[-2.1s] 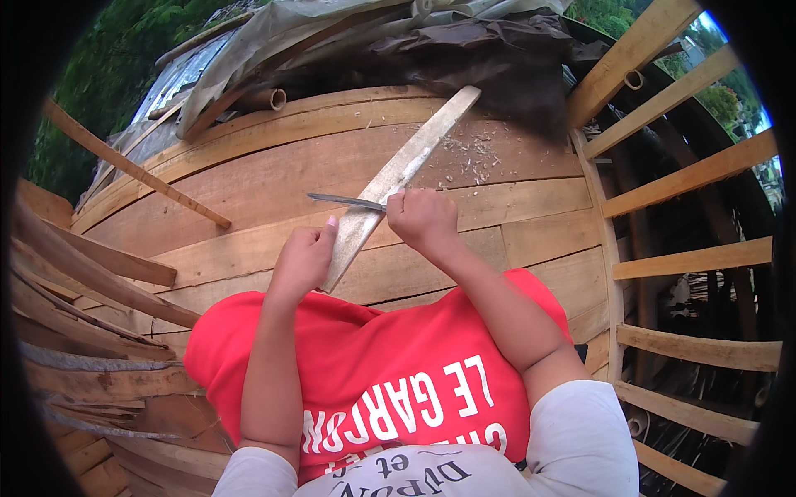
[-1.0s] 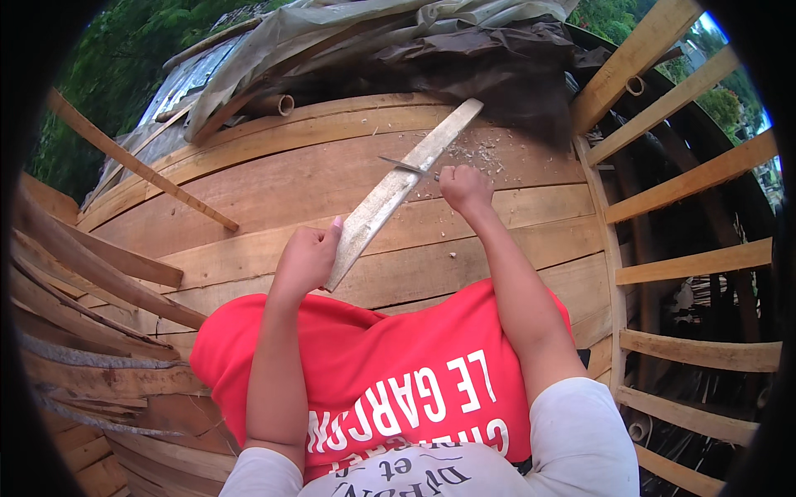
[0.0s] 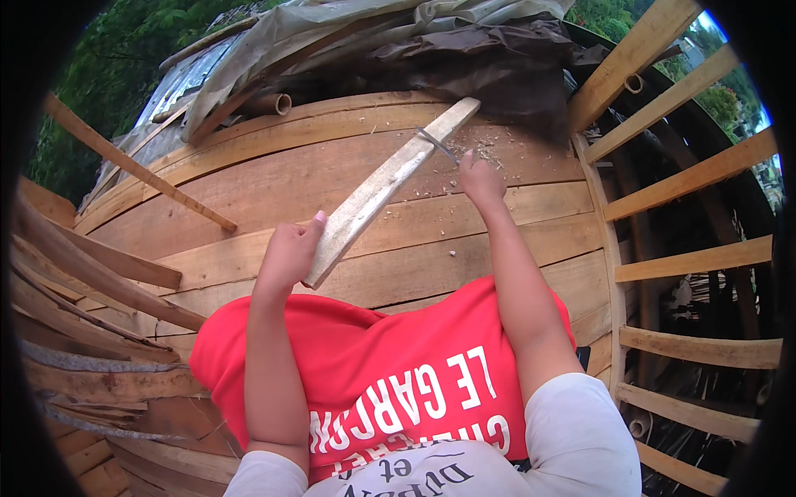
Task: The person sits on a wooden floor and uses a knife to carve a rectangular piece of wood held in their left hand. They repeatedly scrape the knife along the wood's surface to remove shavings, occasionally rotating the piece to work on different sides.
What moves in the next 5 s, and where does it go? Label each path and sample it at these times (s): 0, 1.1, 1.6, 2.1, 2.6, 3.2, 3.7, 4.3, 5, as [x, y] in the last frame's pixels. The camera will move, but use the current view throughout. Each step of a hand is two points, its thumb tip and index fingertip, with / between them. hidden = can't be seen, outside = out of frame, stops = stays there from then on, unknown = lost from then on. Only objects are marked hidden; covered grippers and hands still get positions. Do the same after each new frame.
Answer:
knife with metal blade: [445, 150] [449, 209] [445, 223] [529, 140] [388, 193] [404, 167] [410, 164] [397, 164] [408, 162]
left hand: [323, 213]/[321, 253] [326, 209]/[327, 247] [323, 211]/[321, 247] [324, 210]/[324, 245] [329, 216]/[341, 237] [336, 218]/[351, 229] [312, 208]/[347, 209] [304, 217]/[331, 202] [298, 220]/[319, 207]
right hand: [467, 153]/[471, 175] [465, 243]/[474, 237] [472, 249]/[480, 238] [515, 159]/[510, 166] [410, 210]/[417, 209] [416, 189]/[422, 211] [423, 179]/[432, 207] [410, 179]/[418, 209] [416, 176]/[419, 208]

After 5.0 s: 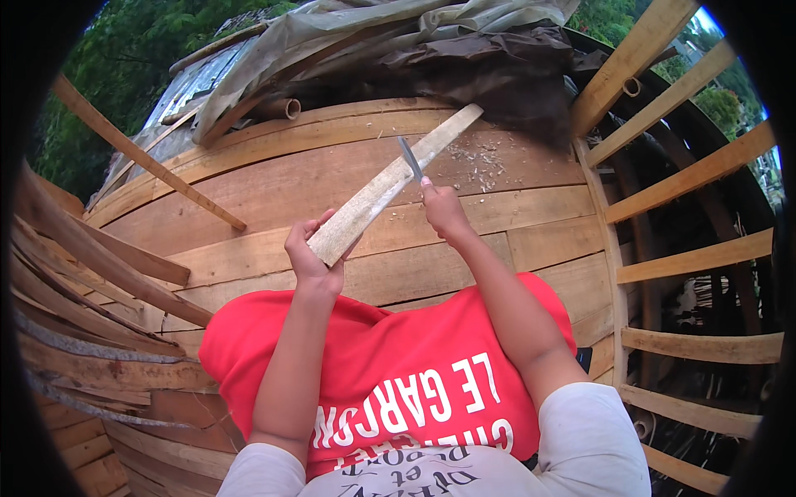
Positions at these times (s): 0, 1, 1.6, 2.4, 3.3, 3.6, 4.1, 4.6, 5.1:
long pale piece of wood: [391, 181] [391, 183] [391, 180] [401, 180] [398, 183] [402, 181] [408, 183] [401, 180] [403, 178]
knife with metal blade: [414, 166] [407, 164] [407, 162] [372, 203] [341, 247] [347, 240] [413, 182] [365, 226] [363, 217]
left hand: [309, 218]/[329, 207] [313, 219]/[336, 209] [316, 217]/[337, 209] [323, 207]/[349, 201] [332, 223]/[340, 186] [330, 219]/[337, 182] [343, 223]/[352, 185] [332, 220]/[333, 184] [322, 216]/[357, 215]
right hand: [423, 180]/[425, 211] [423, 176]/[423, 206] [412, 178]/[412, 208] [391, 220]/[400, 237] [369, 259]/[387, 264] [373, 253]/[393, 256] [430, 204]/[442, 222] [388, 237]/[405, 242] [387, 228]/[404, 237]

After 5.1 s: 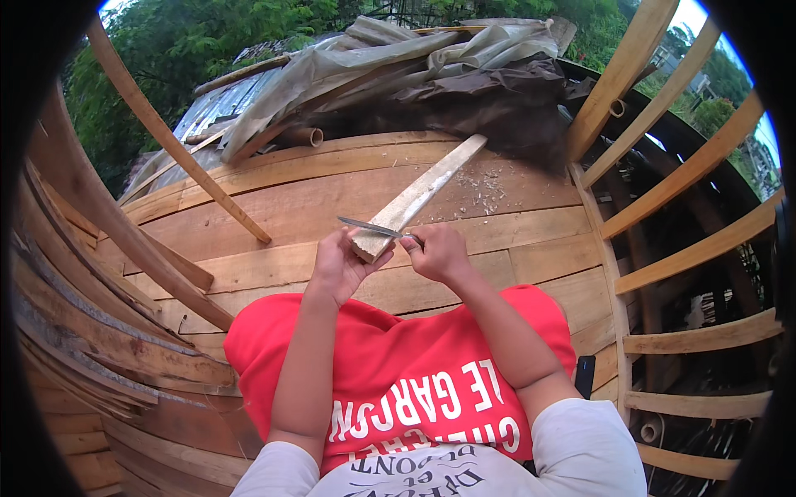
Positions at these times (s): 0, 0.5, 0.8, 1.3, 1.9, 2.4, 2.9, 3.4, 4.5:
long pale piece of wood: [417, 195] [424, 189] [432, 190] [436, 187] [435, 188] [433, 189] [426, 188] [439, 192] [433, 188]
knife with metal blade: [382, 230] [386, 216] [394, 214] [409, 203] [419, 197] [415, 203] [372, 222] [430, 192] [412, 199]
left hand: [347, 226]/[377, 227] [371, 229]/[389, 234] [379, 233]/[394, 234] [374, 235]/[392, 235] [373, 236]/[392, 237] [372, 237]/[392, 240] [364, 234]/[385, 236] [381, 241]/[398, 240] [371, 234]/[389, 233]
right hand: [403, 239]/[417, 248] [416, 215]/[422, 241] [435, 211]/[439, 233] [441, 210]/[441, 231] [446, 208]/[444, 231] [444, 207]/[443, 229] [428, 215]/[428, 235] [452, 203]/[451, 225] [444, 198]/[442, 220]

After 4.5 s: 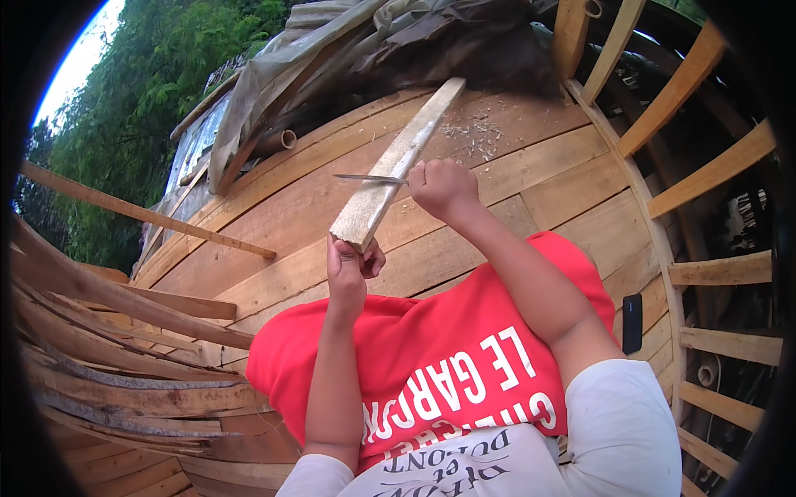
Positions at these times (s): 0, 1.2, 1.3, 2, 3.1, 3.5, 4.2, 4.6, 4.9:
knife with metal blade: [383, 179] [369, 188] [371, 190] [388, 158] [387, 163] [400, 148] [373, 184] [365, 198] [386, 178]
left hand: [338, 237]/[365, 225] [334, 239]/[359, 219] [331, 240]/[357, 220] [323, 228]/[358, 220] [328, 234]/[361, 219] [332, 230]/[366, 216] [339, 240]/[349, 203] [336, 232]/[338, 204] [341, 233]/[341, 205]
right hand: [415, 167]/[425, 189] [416, 170]/[425, 190] [408, 176]/[419, 196] [420, 154]/[425, 176] [424, 157]/[425, 183] [433, 149]/[435, 172] [410, 172]/[424, 194] [400, 183]/[412, 204] [409, 173]/[421, 194]

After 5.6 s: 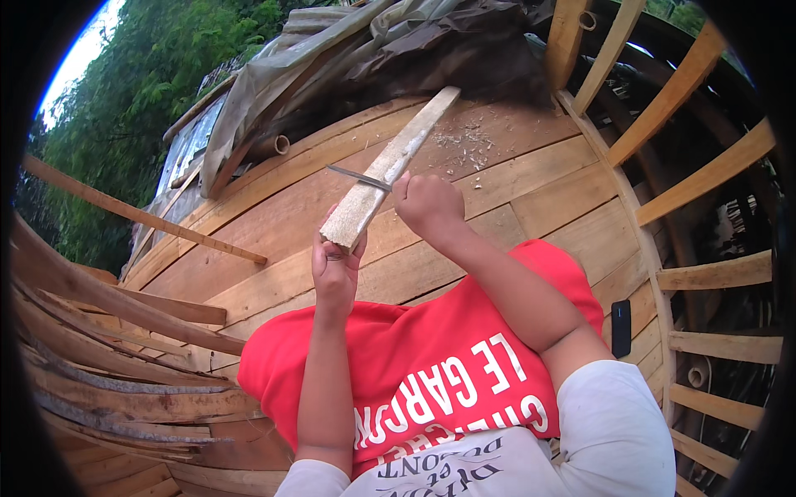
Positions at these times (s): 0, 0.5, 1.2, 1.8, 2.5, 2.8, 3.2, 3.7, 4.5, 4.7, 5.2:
knife with metal blade: [371, 181] [384, 179] [383, 178] [373, 181] [395, 165] [387, 181] [415, 143] [393, 170] [380, 184] [409, 154] [389, 195]
left hand: [342, 238]/[336, 206] [354, 245]/[345, 206] [351, 233]/[352, 204] [340, 236]/[337, 202] [344, 234]/[341, 200] [328, 226]/[339, 200] [338, 228]/[346, 201] [340, 227]/[347, 202] [328, 232]/[342, 203] [344, 241]/[356, 204] [351, 236]/[360, 204]
right hand: [401, 180]/[412, 202] [417, 166]/[426, 187] [417, 170]/[427, 191] [404, 175]/[414, 198] [413, 172]/[423, 192] [410, 176]/[420, 199] [431, 152]/[434, 180] [418, 165]/[427, 187] [413, 170]/[425, 192] [432, 153]/[441, 177] [416, 181]/[428, 202]

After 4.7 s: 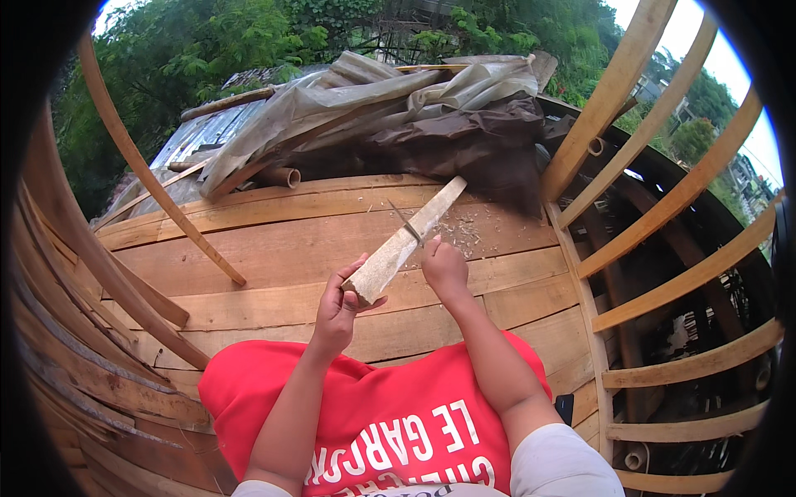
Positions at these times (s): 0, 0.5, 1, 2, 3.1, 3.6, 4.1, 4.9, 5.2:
long pale piece of wood: [404, 241] [408, 236] [393, 233] [395, 231] [398, 231] [396, 233] [391, 233] stops
knife with metal blade: [412, 231] [387, 263] [356, 271] [387, 235] [401, 227] [399, 231] [397, 233] [371, 263] [372, 246]
left hand: [351, 292]/[364, 262] [355, 290]/[364, 263] [328, 277]/[340, 256] [333, 272]/[345, 253] [338, 271]/[350, 253] [340, 274]/[352, 255] [335, 276]/[345, 254] [328, 269]/[341, 251] [323, 269]/[337, 251]
right hand: [432, 237]/[432, 259] [415, 257]/[418, 278] [391, 264]/[397, 284] [410, 242]/[412, 265] [425, 234]/[423, 255] [425, 235]/[427, 254] [417, 238]/[416, 259] [396, 256]/[394, 275] [397, 245]/[398, 265]

